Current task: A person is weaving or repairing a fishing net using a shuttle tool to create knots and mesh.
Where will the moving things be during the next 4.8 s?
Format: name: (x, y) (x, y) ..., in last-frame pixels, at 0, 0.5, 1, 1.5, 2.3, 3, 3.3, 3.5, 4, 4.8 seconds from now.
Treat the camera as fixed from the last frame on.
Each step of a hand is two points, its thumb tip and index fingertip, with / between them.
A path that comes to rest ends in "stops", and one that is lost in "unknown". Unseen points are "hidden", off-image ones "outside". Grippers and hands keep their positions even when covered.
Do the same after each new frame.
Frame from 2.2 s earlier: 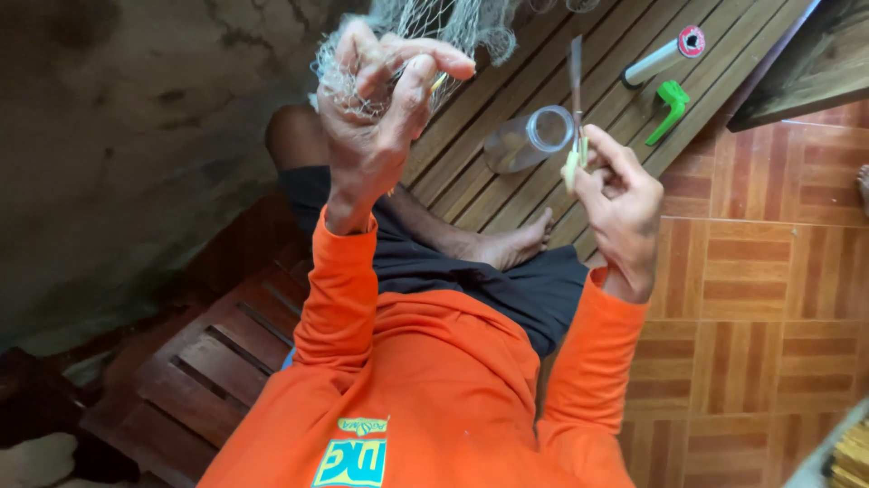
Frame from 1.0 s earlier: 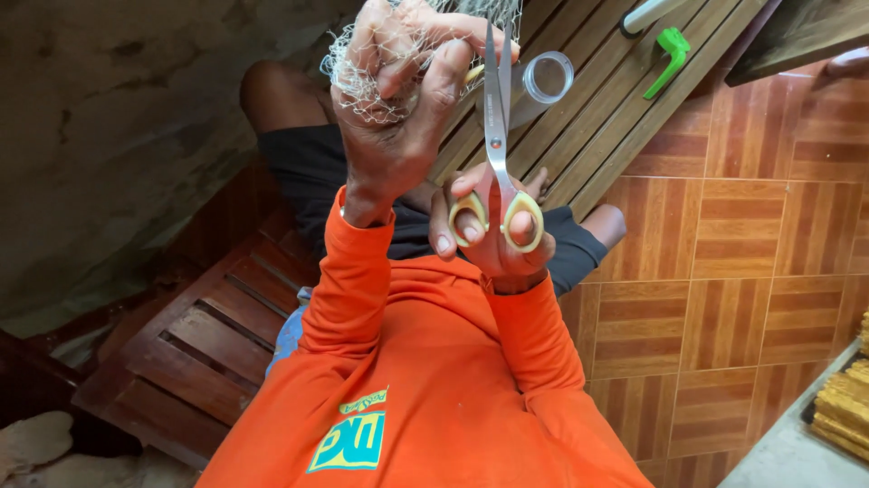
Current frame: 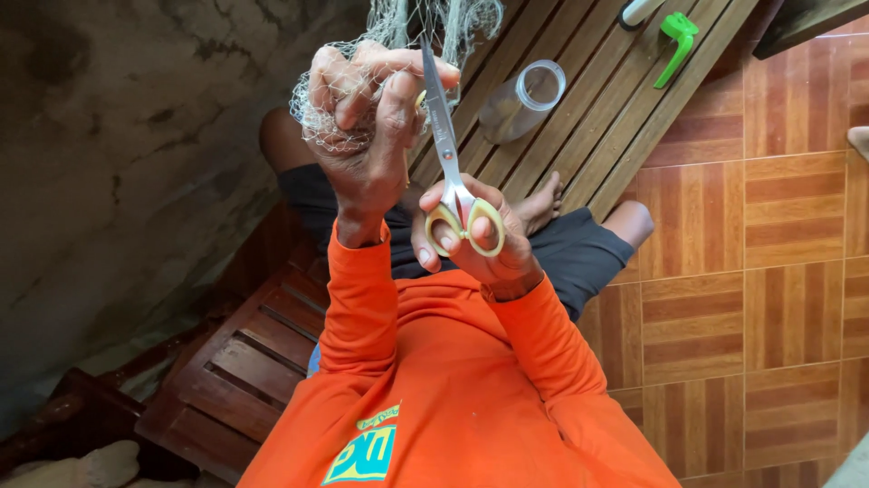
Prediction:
scissors with pale yellow handles: (451, 163) (466, 146) (479, 33) (462, 40) (531, 26) (547, 79) (550, 78) (548, 75) (534, 69) (534, 69)
pale fishing net: (387, 47) (319, 22) outside outside outside (396, 8) (404, 6) (399, 2) (396, 14) (310, 32)
yellow netting shuttle: (420, 100) (364, 84) (354, 45) (356, 52) (360, 54) (413, 75) (419, 74) (425, 71) (417, 82) (530, 145)
left hand: (397, 71)/(354, 112) (336, 46)/(288, 96) (327, 3)/(265, 64) (335, 12)/(272, 76) (334, 18)/(294, 69) (397, 48)/(353, 85) (404, 46)/(360, 82) (409, 45)/(367, 81) (400, 54)/(366, 97) (284, 60)/(293, 98)
right hand: (484, 226)/(427, 203) (496, 200)/(487, 145) (507, 93)/outside (489, 92)/(501, 14) (539, 89)/(552, 32) (546, 108)/(564, 97) (552, 110)/(567, 86) (551, 105)/(565, 96) (501, 129)/(524, 73) (506, 180)/(502, 137)

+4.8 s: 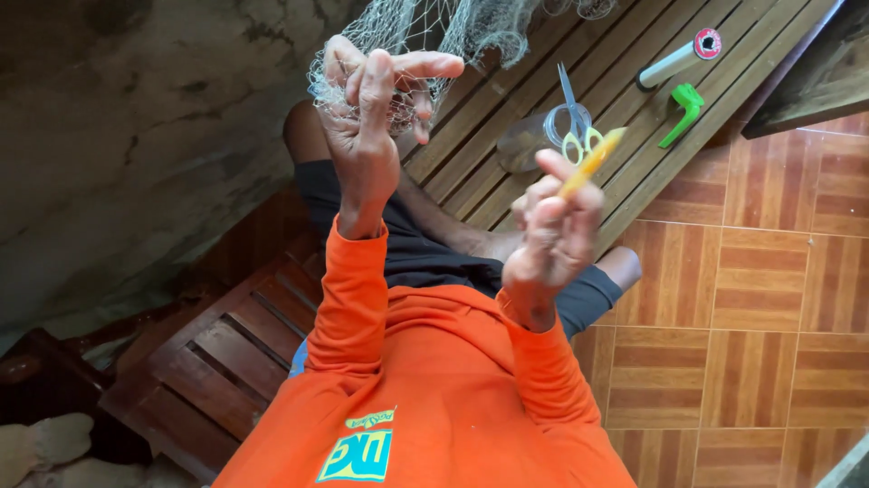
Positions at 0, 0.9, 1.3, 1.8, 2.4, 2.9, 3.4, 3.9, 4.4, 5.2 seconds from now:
pale fishing net: (405, 38) (462, 50) (450, 62) (443, 66) (433, 56) (440, 56) (443, 57) (442, 56) (441, 55) (432, 48)
yellow netting shuttle: (578, 178) (656, 148) (611, 155) (454, 203) (492, 145) (466, 125) (473, 111) (469, 111) (478, 103) (497, 75)
left hand: (378, 58)/(370, 94) (427, 61)/(487, 78) (426, 72)/(486, 74) (470, 95)/(492, 73) (409, 78)/(469, 73) (412, 77)/(473, 76) (410, 77)/(471, 71) (407, 77)/(465, 77) (412, 73)/(459, 76) (414, 83)/(408, 113)
right hand: (553, 206)/(550, 165) (644, 155)/(648, 126) (607, 164)/(580, 150) (463, 210)/(446, 189) (495, 155)/(501, 124) (467, 134)/(461, 109) (474, 122)/(477, 106) (471, 123)/(471, 109) (481, 117)/(490, 95) (476, 65)/(485, 36)

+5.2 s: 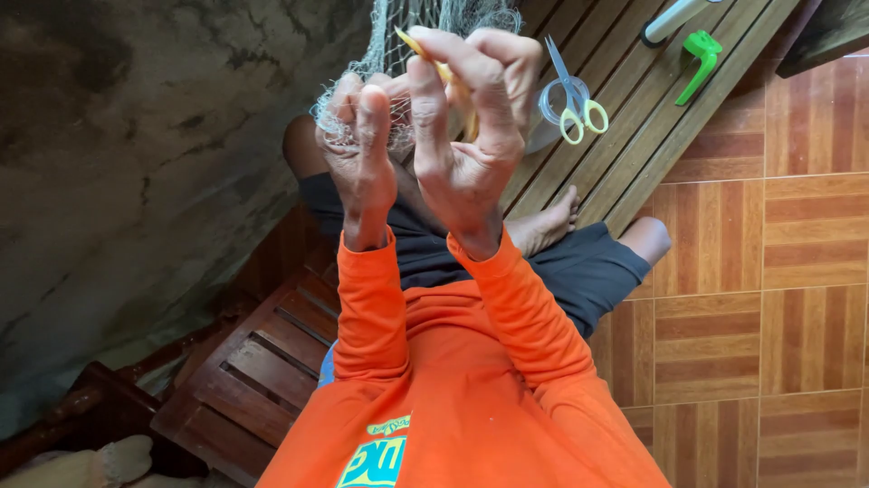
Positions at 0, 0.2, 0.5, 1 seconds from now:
yellow netting shuttle: (445, 75) (456, 77) (637, 67) (578, 101)
left hand: (372, 93)/(378, 122) (383, 91)/(374, 130) (372, 89)/(356, 121) (392, 95)/(351, 120)
right hand: (422, 69)/(425, 38) (476, 64)/(471, 39) (703, 99)/(699, 73) (617, 83)/(615, 63)

